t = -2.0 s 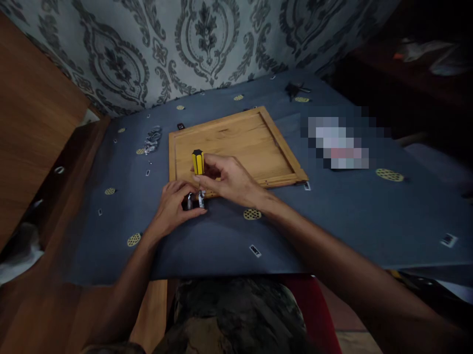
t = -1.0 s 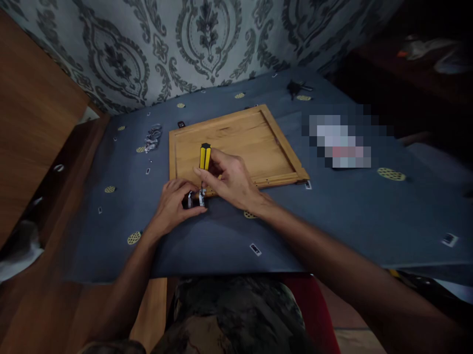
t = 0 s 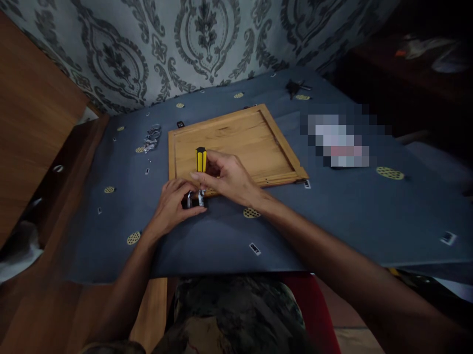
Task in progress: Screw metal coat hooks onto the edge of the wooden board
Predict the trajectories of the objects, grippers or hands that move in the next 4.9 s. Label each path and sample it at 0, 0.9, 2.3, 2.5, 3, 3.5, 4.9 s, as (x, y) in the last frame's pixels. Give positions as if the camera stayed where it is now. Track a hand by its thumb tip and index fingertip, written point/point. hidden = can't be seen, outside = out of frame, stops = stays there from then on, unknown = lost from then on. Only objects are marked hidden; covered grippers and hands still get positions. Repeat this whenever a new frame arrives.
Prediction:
yellow and black screwdriver: (202, 168) (206, 162) (202, 170) (213, 157) (205, 166) stops
right hand: (186, 174)/(203, 174) (192, 163)/(208, 169) (186, 173)/(201, 174) (192, 160)/(203, 161) (192, 170)/(199, 172) (187, 173)/(201, 178) (189, 171)/(208, 176)

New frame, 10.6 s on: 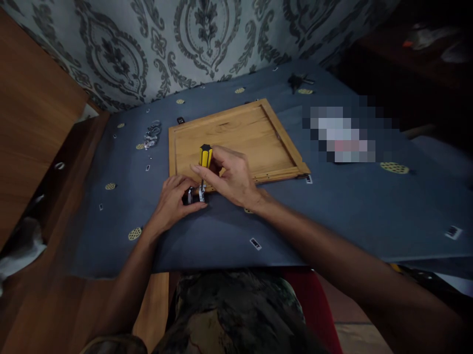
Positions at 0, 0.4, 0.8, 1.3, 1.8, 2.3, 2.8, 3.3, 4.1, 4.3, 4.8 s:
yellow and black screwdriver: (205, 164) (202, 165) (200, 165) (208, 159) (203, 165) (202, 164) (200, 165) (198, 171) (203, 163) (202, 164) (200, 169)
right hand: (190, 164)/(212, 172) (187, 168)/(207, 172) (188, 169)/(206, 176) (192, 161)/(215, 172) (189, 165)/(210, 174) (189, 165)/(210, 172) (186, 170)/(206, 174) (184, 173)/(206, 176) (191, 164)/(212, 173) (190, 166)/(210, 173) (185, 170)/(210, 174)

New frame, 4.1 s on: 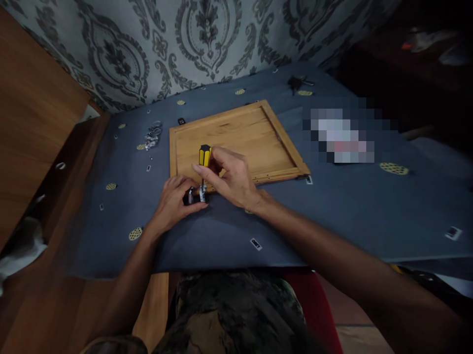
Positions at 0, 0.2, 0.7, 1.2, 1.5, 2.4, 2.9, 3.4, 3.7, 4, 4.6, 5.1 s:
yellow and black screwdriver: (204, 163) (203, 165) (201, 170) (211, 160) (205, 165) (202, 166) (202, 168) (201, 173) (203, 170) (207, 164) (204, 166) (198, 170)
right hand: (192, 164)/(213, 173) (191, 166)/(211, 174) (186, 170)/(211, 174) (194, 160)/(216, 169) (191, 165)/(214, 172) (192, 170)/(208, 173) (187, 175)/(203, 174) (180, 176)/(213, 176) (183, 172)/(213, 174) (188, 164)/(213, 170) (186, 167)/(213, 172) (185, 175)/(199, 178)

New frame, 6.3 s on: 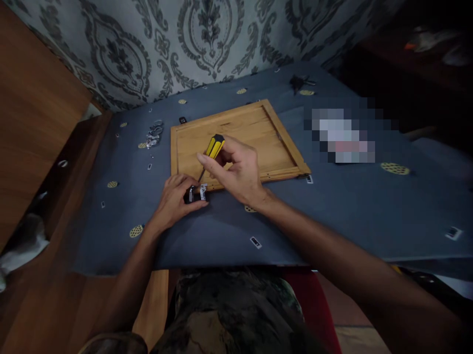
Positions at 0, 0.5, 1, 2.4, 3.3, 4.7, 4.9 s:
yellow and black screwdriver: (211, 155) (205, 163) (200, 163) (207, 160) (203, 164) (212, 156) (212, 157)
right hand: (192, 154)/(214, 165) (191, 161)/(212, 169) (186, 169)/(202, 172) (189, 158)/(210, 167) (186, 163)/(211, 171) (196, 152)/(215, 163) (194, 152)/(216, 164)

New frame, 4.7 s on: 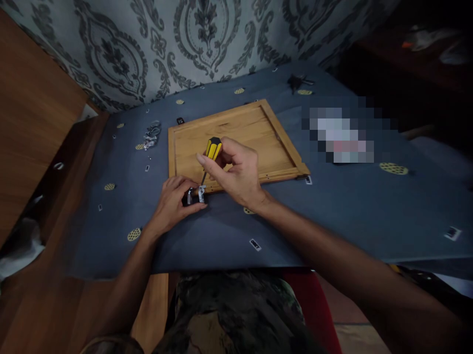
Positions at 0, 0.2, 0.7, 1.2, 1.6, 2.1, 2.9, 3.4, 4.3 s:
yellow and black screwdriver: (210, 158) (209, 159) (219, 145) (222, 144) (225, 142) (225, 141) (232, 140) (225, 137) (222, 133)
left hand: (207, 202)/(199, 189) (207, 203)/(199, 190) (195, 192)/(190, 182) (198, 212)/(195, 188) (197, 207)/(192, 193) (199, 214)/(192, 190) (150, 172)/(153, 172) (135, 168)/(140, 169) unknown
right hand: (193, 154)/(213, 166) (192, 155)/(214, 166) (207, 134)/(220, 146) (219, 129)/(225, 138) (221, 126)/(228, 136) (220, 125)/(228, 136) (238, 119)/(240, 135) (237, 128)/(247, 120) (229, 123)/(232, 129)

